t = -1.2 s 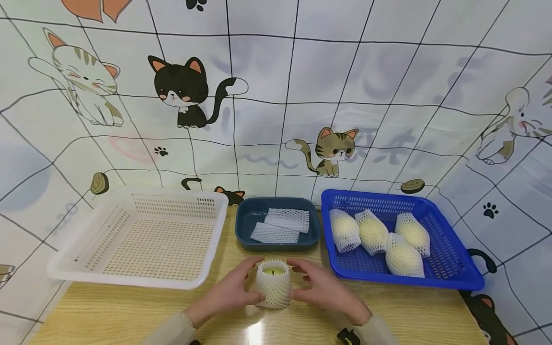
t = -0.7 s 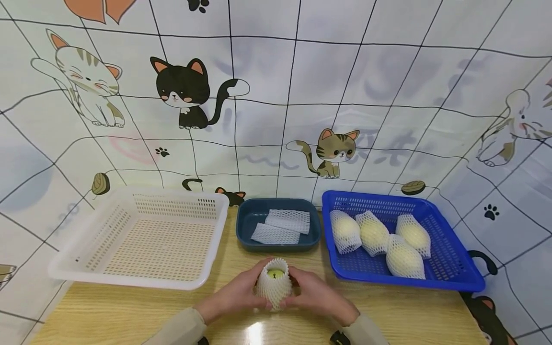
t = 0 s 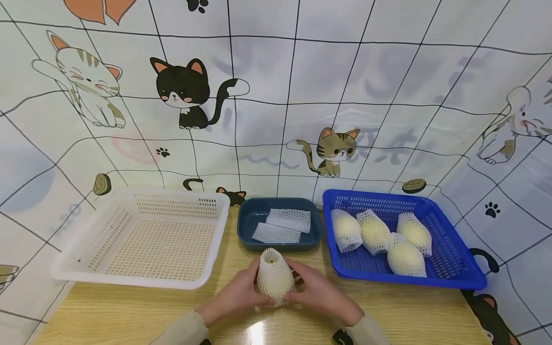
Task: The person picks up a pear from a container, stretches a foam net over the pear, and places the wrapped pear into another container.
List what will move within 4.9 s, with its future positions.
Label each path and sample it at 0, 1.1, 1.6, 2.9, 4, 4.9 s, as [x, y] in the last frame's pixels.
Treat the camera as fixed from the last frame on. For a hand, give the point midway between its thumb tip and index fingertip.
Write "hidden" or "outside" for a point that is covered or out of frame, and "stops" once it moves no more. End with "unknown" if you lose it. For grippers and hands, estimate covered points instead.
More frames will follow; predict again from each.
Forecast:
pear in white foam net: [274, 278] [273, 258] [274, 256] [286, 257] [339, 246] [375, 238]
left hand: [276, 278] [274, 257] [273, 254] [271, 253] [308, 268] [343, 295]
right hand: [285, 277] [292, 275] [292, 278] [295, 246] [344, 235] [377, 235]

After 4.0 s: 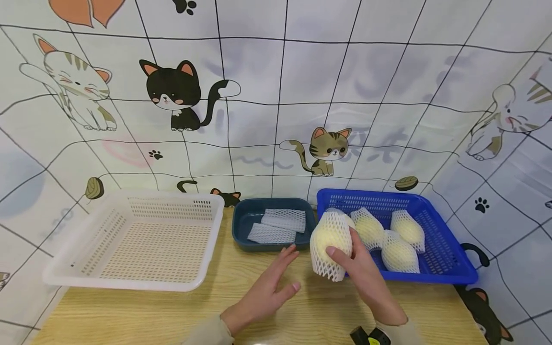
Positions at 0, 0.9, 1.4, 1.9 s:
pear in white foam net: [332, 244] [368, 236] [365, 246] [361, 248]
left hand: [302, 267] [337, 293] stops
right hand: [338, 233] [371, 233] [370, 246] [366, 252]

